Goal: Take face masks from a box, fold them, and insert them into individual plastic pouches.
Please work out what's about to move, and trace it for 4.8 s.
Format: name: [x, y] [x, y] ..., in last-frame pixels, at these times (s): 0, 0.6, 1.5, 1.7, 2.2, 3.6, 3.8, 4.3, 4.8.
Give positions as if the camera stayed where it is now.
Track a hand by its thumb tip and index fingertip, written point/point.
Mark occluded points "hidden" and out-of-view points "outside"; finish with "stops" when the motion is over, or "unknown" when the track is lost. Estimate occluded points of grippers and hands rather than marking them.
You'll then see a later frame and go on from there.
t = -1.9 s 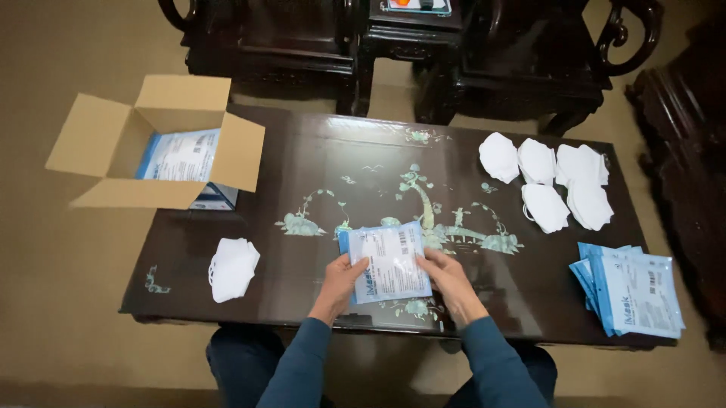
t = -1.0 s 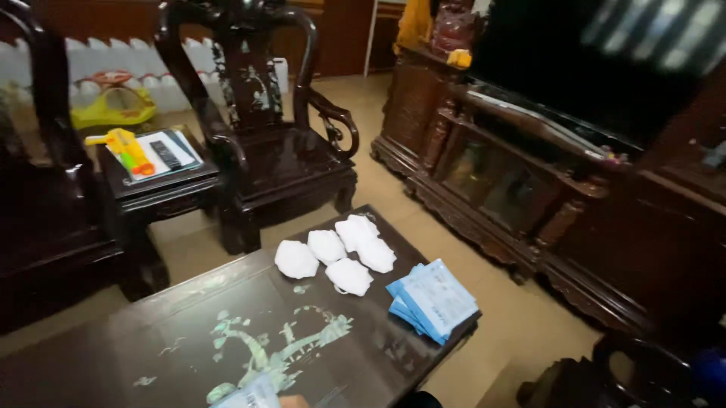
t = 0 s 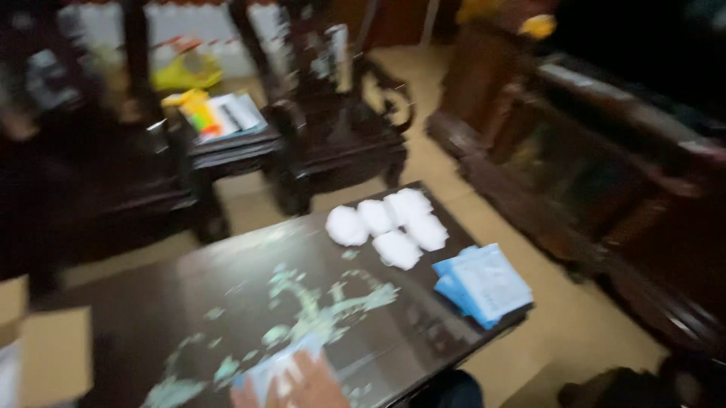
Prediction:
blue and white plastic mask pouch: hidden [291, 393] [383, 326] stops
left hand: [289, 369]/[283, 356] outside/[212, 403] outside/[213, 401] outside/[214, 400] outside outside outside outside outside

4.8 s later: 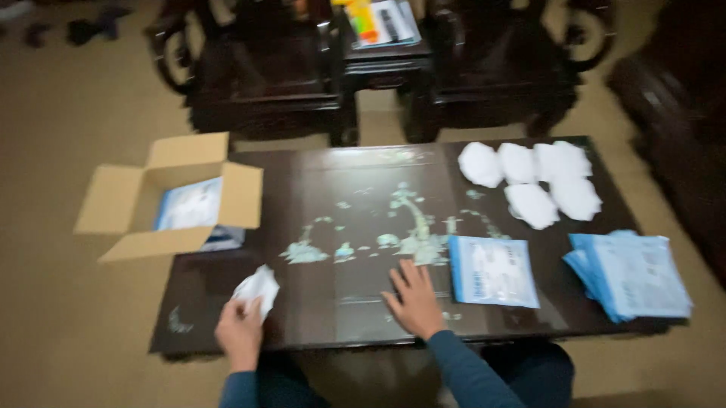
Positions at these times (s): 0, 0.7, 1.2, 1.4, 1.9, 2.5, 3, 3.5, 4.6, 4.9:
white folded face mask: [256, 292] [378, 263] [379, 260] [380, 259] [380, 286] [379, 291] [379, 291] [377, 295] [369, 286] [362, 289]
left hand: [257, 301]/[248, 307] [369, 267]/[366, 268] [373, 273]/[369, 272] [371, 275]/[370, 272] [372, 285]/[375, 277] [353, 267]/[361, 263] [371, 279]/[368, 269] [370, 280]/[369, 274] [372, 276]/[370, 279] [364, 278]/[365, 283]
right hand: [384, 294]/[392, 271] [384, 273]/[386, 274] [386, 273]/[386, 274] [388, 276]/[387, 273] [393, 270]/[391, 270] [387, 280]/[387, 273] [385, 285]/[392, 260] [382, 289]/[386, 276] [387, 284]/[393, 280] [458, 273]/[478, 262]

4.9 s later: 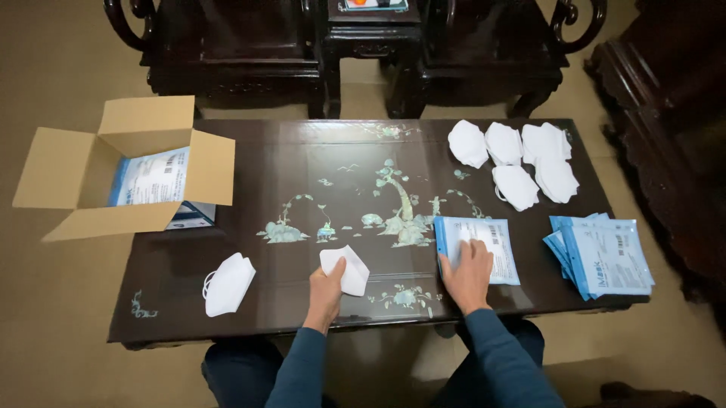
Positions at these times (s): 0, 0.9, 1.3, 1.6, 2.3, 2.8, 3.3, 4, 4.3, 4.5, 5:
blue and white plastic mask pouch: [476, 249] [414, 253] [406, 257] [398, 265] [362, 259] [363, 256] [364, 257] [369, 260] [372, 260] [369, 267] [372, 269]
white folded face mask: [345, 270] [371, 276] [370, 278] [367, 272] [331, 259] hidden hidden hidden hidden hidden hidden
left hand: [347, 258]/[348, 264] [371, 266]/[370, 268] [374, 263]/[378, 270] [382, 263]/[380, 264] [355, 258]/[347, 254] [352, 254]/[349, 256] [349, 259]/[346, 262] [349, 262]/[339, 250] [362, 263]/[348, 253] [366, 263]/[354, 264] [366, 266]/[356, 267]
right hand: [442, 253]/[462, 242] [396, 271]/[398, 276] [386, 277]/[389, 282] [377, 283]/[379, 285] [381, 255]/[383, 253] [386, 252]/[387, 249] [385, 253]/[386, 248] [380, 262]/[385, 256] [381, 262]/[385, 255] [379, 263]/[383, 256] [390, 251]/[389, 248]

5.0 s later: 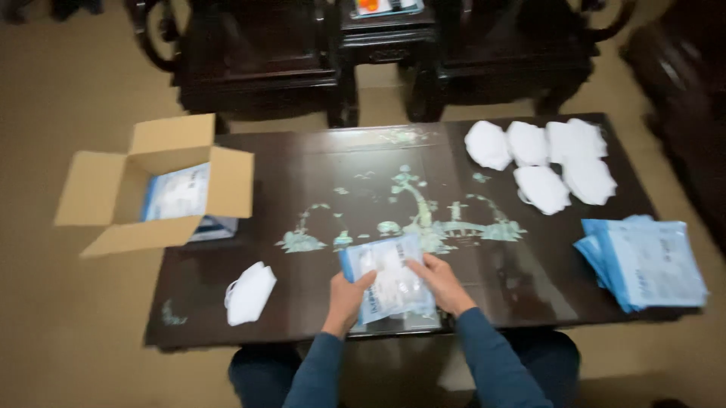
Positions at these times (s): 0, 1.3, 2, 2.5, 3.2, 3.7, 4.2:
blue and white plastic mask pouch: [387, 278] [447, 257] [502, 257] stops
white folded face mask: [251, 294] [251, 294] [251, 294] [251, 294] [252, 288] [359, 283] [370, 251]
left hand: [380, 275]/[371, 276] [347, 282]/[338, 266] [348, 279]/[338, 265] [277, 276]/[265, 265] [257, 292]/[250, 295] [357, 273]/[353, 270] [370, 267]/[368, 265]
right hand: [406, 259]/[405, 256] [438, 268]/[443, 243] [395, 277]/[398, 254] [383, 279]/[391, 256] [382, 278]/[390, 257] [367, 291]/[367, 280] [382, 262]/[385, 272]

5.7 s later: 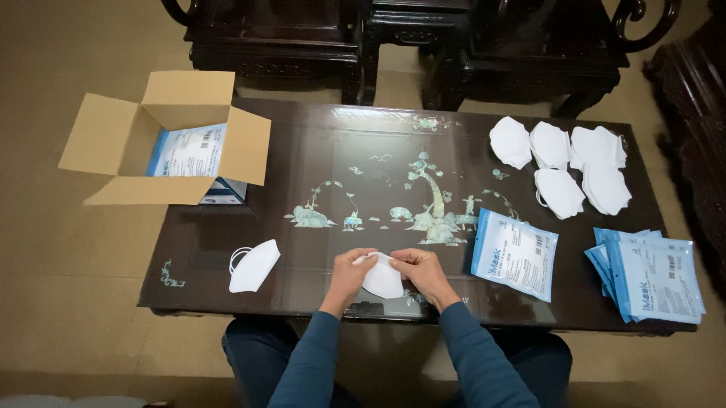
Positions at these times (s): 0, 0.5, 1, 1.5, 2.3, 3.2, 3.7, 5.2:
blue and white plastic mask pouch: [514, 254] [514, 254] [514, 255] [426, 255] [430, 252] [424, 256] [423, 265] [389, 263]
left hand: [378, 258]/[376, 252] [386, 254]/[376, 249] [383, 255]/[378, 253] [379, 253]/[375, 255] [382, 255]/[382, 263] [389, 255]/[389, 262] [400, 257]/[412, 261] [386, 255]/[379, 257]
right hand: [390, 263]/[392, 255] [392, 258]/[396, 251] [491, 245]/[520, 236] [398, 270]/[415, 243] [408, 272]/[413, 269] [401, 273]/[406, 274] [398, 280]/[401, 281] [403, 266]/[407, 258]

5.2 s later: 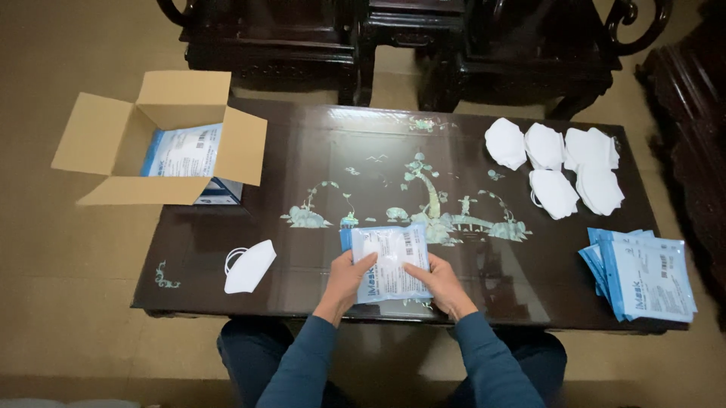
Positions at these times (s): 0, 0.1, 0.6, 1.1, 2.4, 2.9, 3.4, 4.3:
blue and white plastic mask pouch: [386, 263] [385, 265] [388, 263] [383, 257] [422, 252] [513, 253] stops
left hand: [382, 255]/[375, 256] [382, 255]/[376, 256] [373, 257]/[339, 240] [375, 263]/[350, 233] [342, 254]/[336, 237] [342, 254]/[337, 236] [340, 250]/[336, 237] [258, 275]/[238, 261]
right hand: [400, 265]/[403, 258] [399, 267]/[404, 259] [398, 268]/[405, 261] [394, 262]/[410, 236] [410, 264]/[412, 243] [498, 263]/[505, 241] [397, 260]/[409, 238] [395, 258]/[409, 239]

